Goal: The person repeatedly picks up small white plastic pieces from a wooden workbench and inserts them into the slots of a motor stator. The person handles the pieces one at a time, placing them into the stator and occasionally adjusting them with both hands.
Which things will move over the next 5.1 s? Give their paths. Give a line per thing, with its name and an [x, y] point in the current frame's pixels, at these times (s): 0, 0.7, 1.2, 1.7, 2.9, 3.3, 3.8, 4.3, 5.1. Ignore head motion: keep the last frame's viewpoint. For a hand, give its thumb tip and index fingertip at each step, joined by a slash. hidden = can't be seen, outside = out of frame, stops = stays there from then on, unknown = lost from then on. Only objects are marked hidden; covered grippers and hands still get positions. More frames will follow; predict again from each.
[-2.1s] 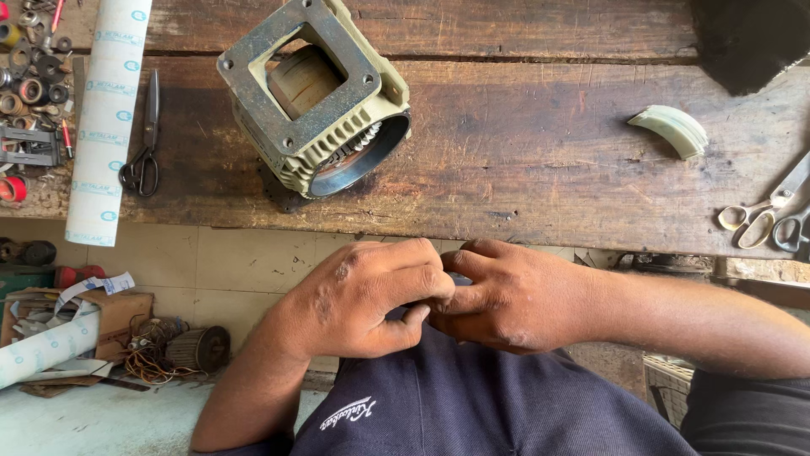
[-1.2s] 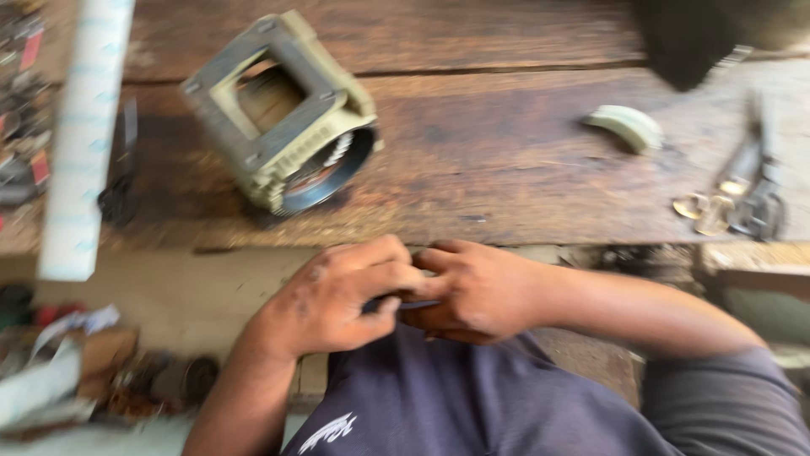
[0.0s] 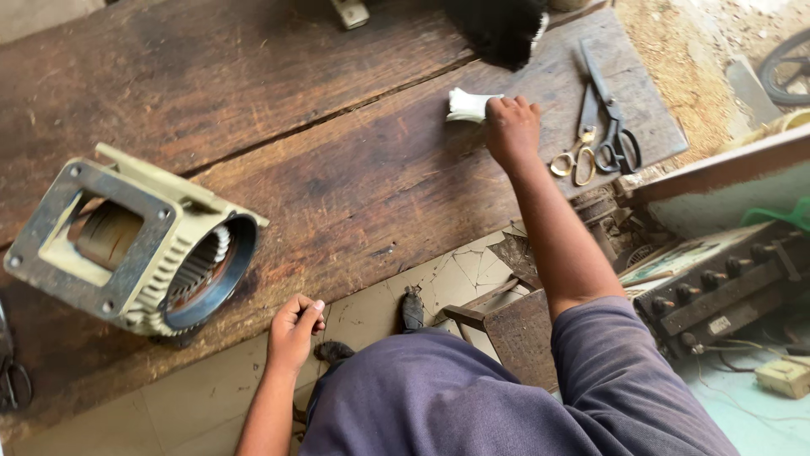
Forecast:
small translucent white plastic strip: hidden [378, 245] [331, 305] [310, 321] [308, 321] [309, 319] [305, 323] [303, 321] [308, 325]
left hand: [319, 304]/[316, 316] [366, 239]/[371, 234] [333, 310]/[333, 304] [311, 325]/[306, 318] [304, 319]/[301, 314] [307, 319]/[304, 316] [299, 320]/[298, 317] [298, 315]/[293, 312] [306, 322]/[301, 319]
right hand: [487, 116]/[491, 113] [390, 256]/[384, 235] [348, 325]/[325, 305] [325, 348]/[309, 320] [311, 340]/[295, 318] [310, 341]/[296, 316] [304, 344]/[291, 318] [306, 342]/[293, 316] [309, 347]/[297, 322]

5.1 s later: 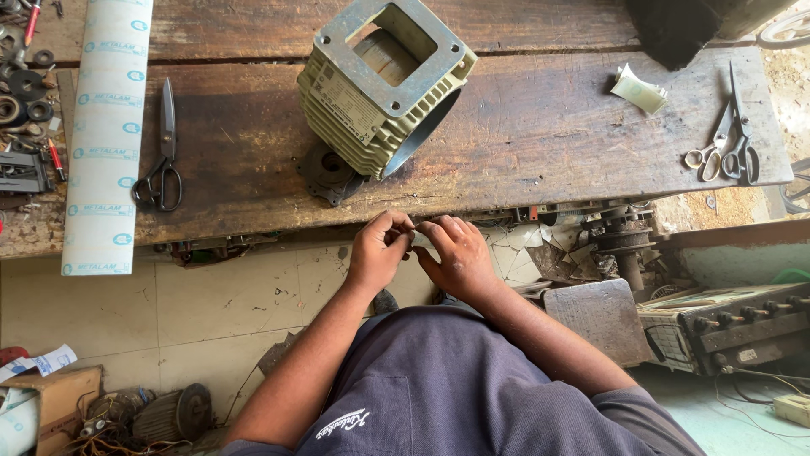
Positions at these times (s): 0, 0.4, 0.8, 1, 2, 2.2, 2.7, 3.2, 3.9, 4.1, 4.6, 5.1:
small translucent white plastic strip: [420, 234] [426, 231] [447, 228] [444, 233] [452, 234] [449, 236] [438, 237] [441, 239] [452, 235] [452, 237] [440, 227] [411, 180]
left hand: [411, 234]/[410, 228] [416, 227]/[417, 221] [433, 233]/[434, 227] [428, 229]/[430, 227] [432, 232]/[433, 226] [429, 233]/[428, 230] [418, 235]/[421, 230] [421, 239]/[424, 230] [433, 244]/[431, 228] [430, 239]/[426, 228] [421, 226]/[419, 222] [381, 232]/[376, 217]
right hand: [418, 253]/[420, 225] [428, 246]/[428, 223] [452, 241]/[453, 214] [452, 245]/[450, 222] [454, 250]/[453, 221] [450, 254]/[450, 223] [443, 256]/[443, 225] [445, 252]/[444, 227] [446, 246]/[448, 222] [449, 245]/[451, 222] [439, 230]/[438, 215] [403, 181]/[406, 169]

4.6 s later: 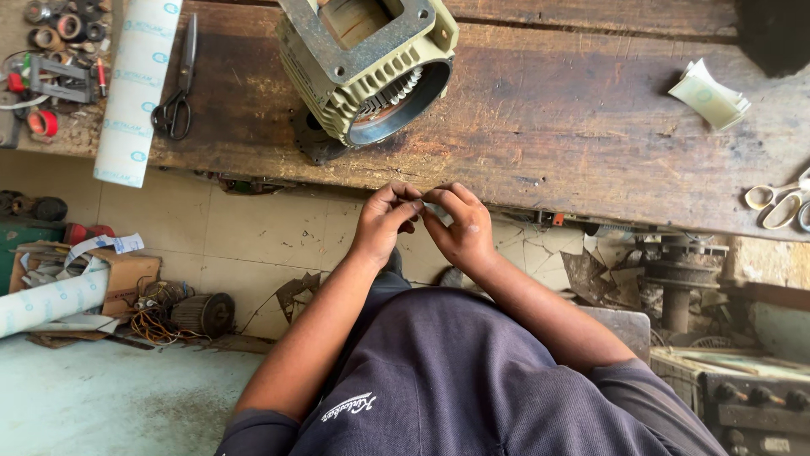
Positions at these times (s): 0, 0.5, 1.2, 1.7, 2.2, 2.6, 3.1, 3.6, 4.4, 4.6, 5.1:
small translucent white plastic strip: [432, 209] [417, 153] [395, 142] [404, 138] [409, 148] [412, 145] [409, 141] [406, 138] [383, 128] [379, 126] [374, 123]
left hand: [416, 203]/[415, 199] [379, 200]/[381, 184] [377, 211]/[383, 199] [373, 219]/[378, 210] [380, 216]/[385, 211] [381, 210]/[386, 208] [382, 211]/[386, 210] [380, 209]/[385, 208] [380, 208]/[382, 207] [379, 208]/[383, 206] [365, 208]/[369, 206]
right hand: [425, 212]/[426, 196] [409, 154]/[414, 141] [388, 135]/[395, 134] [392, 129]/[404, 124] [401, 150]/[416, 135] [404, 142]/[408, 125] [401, 143]/[407, 130] [403, 151]/[408, 146] [390, 149]/[389, 138] [387, 141]/[391, 135] [379, 130]/[385, 122]

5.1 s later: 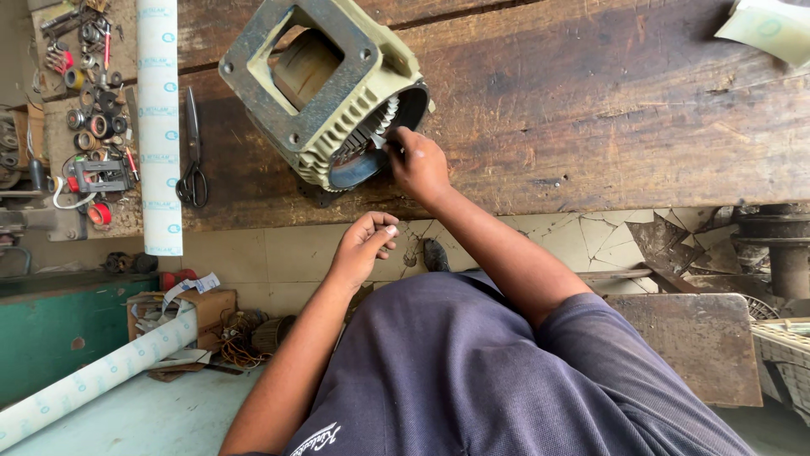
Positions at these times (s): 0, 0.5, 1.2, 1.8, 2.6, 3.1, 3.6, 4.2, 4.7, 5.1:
small translucent white plastic strip: [381, 142] [371, 138] [371, 141] hidden hidden hidden [443, 145] [442, 146] [454, 152] [452, 152]
left hand: [390, 228]/[395, 224] [392, 224]/[397, 220] [389, 228]/[394, 223] [237, 135]/[245, 130] [426, 115]/[438, 103] [450, 151]/[467, 135] [441, 155]/[456, 148] stops
right hand: [388, 147]/[392, 138] [375, 141]/[386, 135] [374, 143]/[386, 136] [409, 156]/[409, 146] [341, 71]/[342, 59] [460, 117]/[469, 129] [452, 123]/[455, 138] [454, 128]/[459, 142] [361, 106]/[386, 104] [372, 110]/[381, 92]

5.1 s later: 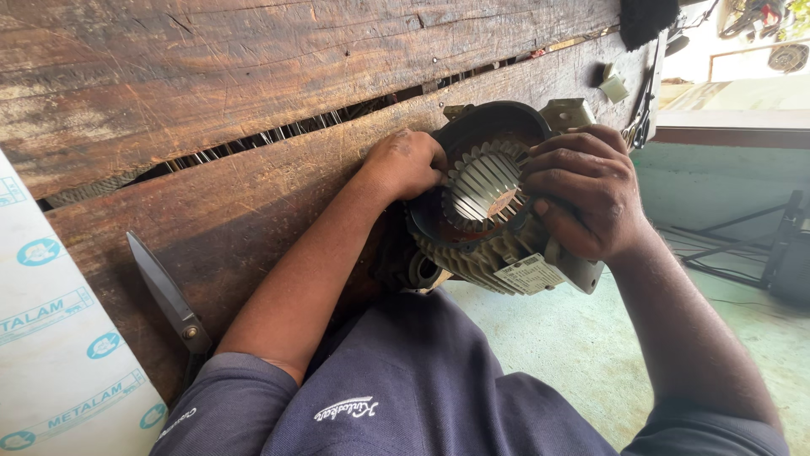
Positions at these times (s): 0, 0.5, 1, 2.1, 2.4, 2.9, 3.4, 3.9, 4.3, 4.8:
small translucent white plastic strip: hidden hidden hidden hidden hidden hidden hidden [546, 51] [563, 63] [476, 182]
stack of curved white plastic strips: [613, 85] [613, 85] [613, 85] [613, 85] [613, 85] [613, 85] [606, 76] [599, 76] [615, 83] [615, 83]
left hand: [442, 184]/[442, 171] [443, 186]/[444, 174] [442, 185]/[442, 173] [414, 322]/[410, 303] [394, 219]/[359, 187] [388, 196]/[349, 164] [416, 218]/[412, 214] [439, 203]/[433, 200] [441, 186]/[437, 183] [451, 173]/[450, 168]
right hand: [539, 207]/[527, 183] [540, 211]/[529, 187] [538, 209]/[527, 187] [439, 217]/[444, 208] [388, 201]/[383, 179] [381, 205]/[376, 180] [549, 70]/[575, 45] [546, 65]/[548, 65] [549, 81]/[552, 79] [497, 191]/[513, 169]

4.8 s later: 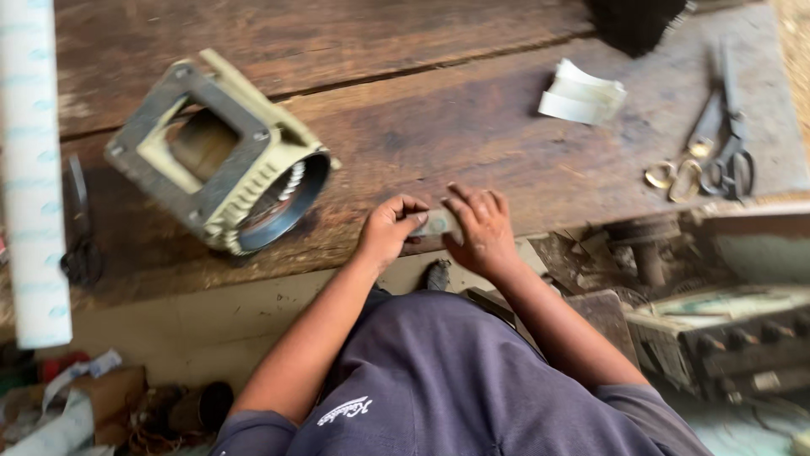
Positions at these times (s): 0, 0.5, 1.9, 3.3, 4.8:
small translucent white plastic strip: [435, 223] [386, 248] [368, 272] [388, 273] [378, 259]
left hand: [424, 216]/[426, 211] [369, 246]/[369, 245] [367, 269]/[367, 264] [377, 268]/[379, 266] [368, 255]/[366, 251]
right hand: [447, 232]/[450, 203] [395, 261]/[381, 232] [360, 291]/[360, 264] [383, 291]/[382, 265] [380, 279]/[374, 254]

